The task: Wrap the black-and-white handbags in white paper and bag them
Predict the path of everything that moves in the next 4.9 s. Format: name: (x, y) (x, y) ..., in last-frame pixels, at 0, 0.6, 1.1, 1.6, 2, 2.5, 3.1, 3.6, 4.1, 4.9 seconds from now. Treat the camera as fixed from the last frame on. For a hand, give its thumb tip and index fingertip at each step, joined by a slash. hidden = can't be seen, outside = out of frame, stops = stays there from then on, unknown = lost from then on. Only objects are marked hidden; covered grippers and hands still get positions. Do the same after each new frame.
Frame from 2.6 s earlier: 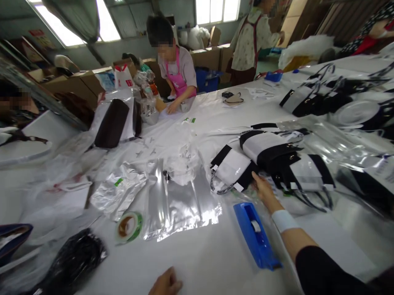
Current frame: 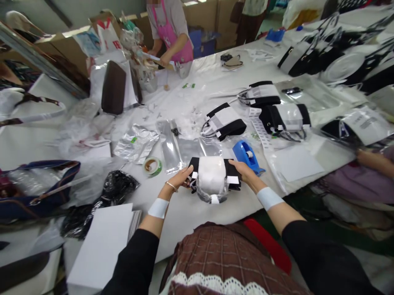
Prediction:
black-and-white handbag: (212, 175) (226, 178) (209, 180) (208, 181) (209, 180) (217, 166) (219, 166) (204, 182) (203, 185) (204, 187)
left hand: (194, 166)/(196, 173) (204, 145)/(207, 161) (194, 185)/(192, 188) (175, 177)/(172, 170) (182, 177)/(184, 179) (196, 163)/(197, 164) (199, 162)/(201, 154) (187, 185)/(186, 189) (188, 188)/(184, 195) (188, 188)/(187, 192)

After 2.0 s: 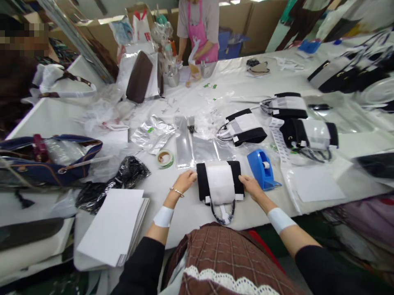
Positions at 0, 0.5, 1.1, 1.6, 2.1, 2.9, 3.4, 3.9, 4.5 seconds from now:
black-and-white handbag: (220, 182) (229, 170) (231, 170) (215, 183) (214, 185) (214, 186) hidden hidden (214, 184)
left hand: (196, 174)/(197, 176) (213, 163)/(213, 164) (216, 162)/(218, 155) (198, 183)/(196, 187) (199, 186)/(193, 191) (199, 186)/(197, 190) unknown
right hand: (236, 176)/(237, 180) (242, 163)/(239, 165) (243, 162)/(241, 165) (233, 178)/(236, 184) (243, 151)/(241, 149) (243, 141)/(240, 140) unknown

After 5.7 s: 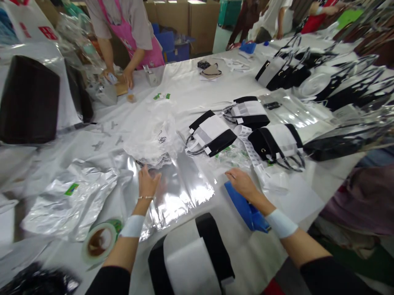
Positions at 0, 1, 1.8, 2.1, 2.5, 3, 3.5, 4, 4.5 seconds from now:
clear plastic bag with black print: (172, 190) (172, 190) (171, 183) (164, 185) (169, 185) (160, 186) (149, 195) (147, 183) (152, 186)
crumpled white plastic bag: (151, 135) (155, 156) (155, 156) (155, 156) (163, 146) (172, 136) stops
left hand: (159, 172)/(149, 165) (170, 210)/(174, 206) (172, 207)/(169, 210) (162, 222)/(163, 224) (167, 223)/(165, 225) (155, 210)/(154, 215) (137, 214)/(140, 207) (42, 253)/(52, 238) outside
right hand: (227, 175)/(224, 177) (239, 158)/(239, 158) (185, 204)/(185, 204) (188, 191)/(188, 191) (167, 147)/(169, 131) (165, 202)/(165, 202) (152, 204)/(156, 200) (200, 158)/(201, 153) (225, 167)/(231, 161)

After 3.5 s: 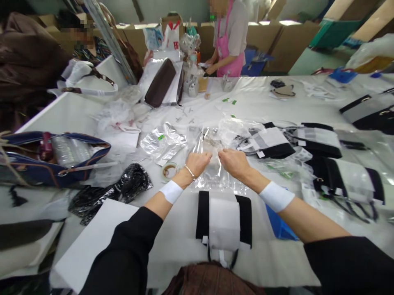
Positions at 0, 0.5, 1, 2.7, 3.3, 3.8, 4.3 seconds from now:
clear plastic bag with black print: (212, 156) (219, 148) (233, 147) (218, 157) (222, 158) (211, 164) (211, 164)
white card sheet with brown back: (92, 242) (92, 242) (92, 242) (92, 242) (92, 242) (92, 242) (115, 243)
left hand: (208, 160)/(208, 158) (174, 149)/(175, 146) (174, 128)/(176, 127) (189, 175)/(188, 178) (202, 182)/(203, 185) (183, 202)/(178, 185) (144, 236)/(141, 223)
right hand: (221, 157)/(221, 159) (272, 140)/(272, 138) (307, 134)/(309, 136) (238, 187)/(238, 183) (246, 183)/(243, 181) unknown

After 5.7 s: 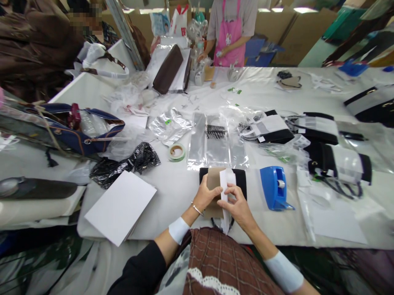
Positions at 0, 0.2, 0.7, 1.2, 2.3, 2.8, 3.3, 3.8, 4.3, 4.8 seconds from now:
black-and-white handbag: (237, 182) (237, 182) (237, 182) (231, 199) (231, 199) (224, 176) stops
white card sheet with brown back: (220, 193) (218, 192) (248, 178) (243, 144) (218, 174) hidden hidden hidden hidden hidden
white card sheet with brown back: (121, 206) (121, 206) (121, 206) (121, 206) (121, 206) (121, 206) (119, 207) (113, 207) (169, 195) (221, 198)
left hand: (223, 187)/(214, 175) (221, 187)/(212, 175) (202, 164)/(203, 165) (216, 189)/(213, 183) (212, 191)/(207, 193) (195, 186)/(193, 186) (154, 201)/(149, 198) (148, 198)/(145, 199) (189, 209)/(191, 210) (197, 189)/(195, 194)
right hand: (219, 201)/(226, 196) (219, 201)/(226, 195) (265, 174)/(265, 175) (254, 135)/(255, 138) (221, 175)/(225, 178) unknown

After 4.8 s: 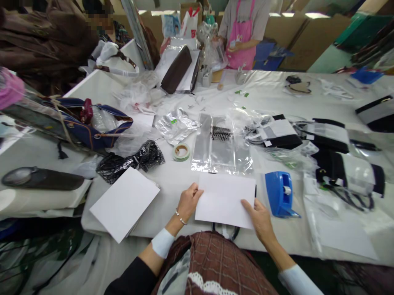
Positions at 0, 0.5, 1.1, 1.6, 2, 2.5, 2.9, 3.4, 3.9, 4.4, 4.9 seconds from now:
clear plastic bag with black print: (222, 146) (222, 146) (222, 146) (222, 142) (221, 142) (221, 142) (220, 143) (217, 143) (223, 141) (230, 125) (225, 131)
white card sheet with brown back: (225, 200) (233, 200) stops
left hand: (201, 190)/(199, 195) (210, 193)/(208, 196) (211, 164)/(210, 161) (216, 153)/(213, 156) (210, 156)/(211, 158) (213, 155)/(211, 155) (220, 166)/(216, 163) (219, 163)/(215, 163) (199, 155)/(195, 154) (202, 128)/(197, 130) (198, 131)/(198, 141)
right hand: (243, 200)/(243, 198) (247, 193)/(260, 181) (240, 178)/(239, 175) (225, 163)/(222, 152) (233, 160)/(227, 156) (237, 162)/(237, 165) (229, 167)/(237, 167) (237, 164)/(236, 163) (249, 159)/(252, 162) (267, 139)/(267, 136) (251, 140)/(252, 142)

